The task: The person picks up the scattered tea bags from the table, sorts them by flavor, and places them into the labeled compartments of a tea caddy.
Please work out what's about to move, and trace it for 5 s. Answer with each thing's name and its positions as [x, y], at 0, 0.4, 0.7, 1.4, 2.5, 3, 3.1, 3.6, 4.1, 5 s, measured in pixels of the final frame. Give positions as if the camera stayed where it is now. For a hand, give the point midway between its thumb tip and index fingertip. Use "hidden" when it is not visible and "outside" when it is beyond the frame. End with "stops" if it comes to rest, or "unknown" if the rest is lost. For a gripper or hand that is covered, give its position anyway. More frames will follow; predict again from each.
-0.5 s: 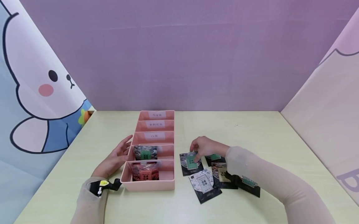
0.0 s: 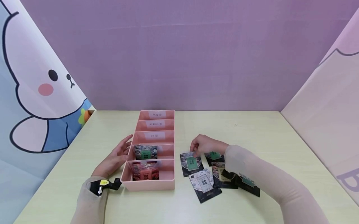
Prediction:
dark tea bag with green label: [192, 164] [190, 161] [189, 159] [190, 155] [193, 142] [189, 136] [188, 135] [181, 134] [170, 136] [149, 143]
right hand: [191, 155] [190, 151] [190, 150] [194, 144] [198, 132] [196, 126] [195, 125] [187, 124] [176, 125] [155, 132]

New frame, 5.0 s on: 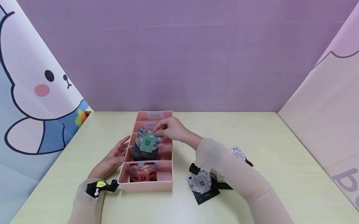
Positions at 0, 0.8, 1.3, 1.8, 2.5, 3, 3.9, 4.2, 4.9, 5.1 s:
dark tea bag with green label: [147, 144] [142, 154] [144, 155] stops
dark tea bag with green label: [213, 151] [213, 151] [213, 151] [213, 151] [213, 151] [213, 151] [213, 151] [213, 151] [211, 158] [211, 158]
right hand: [153, 133] [145, 147] [147, 149] [148, 146] [166, 133] [186, 130] [209, 135] [212, 138] [210, 145] [211, 145]

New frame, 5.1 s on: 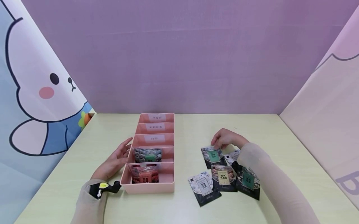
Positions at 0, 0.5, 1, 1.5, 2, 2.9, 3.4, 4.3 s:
dark tea bag with green label: [214, 156] [212, 153] [211, 150] [210, 145] [207, 136] [196, 134] [182, 136] [157, 146]
right hand: [212, 147] [213, 145] [213, 142] [212, 136] [211, 128] [195, 124] [182, 126] [160, 135]

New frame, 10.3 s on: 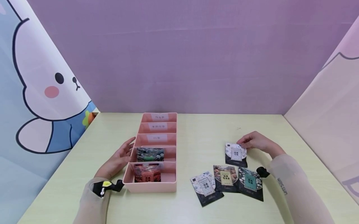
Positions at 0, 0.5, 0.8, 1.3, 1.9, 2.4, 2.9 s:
white and black tea bag: [236, 154] [229, 145] [224, 138] [214, 133] [198, 128] [186, 127] [172, 125]
right hand: [238, 145] [235, 136] [232, 130] [223, 123] [208, 119] [196, 117] [181, 116]

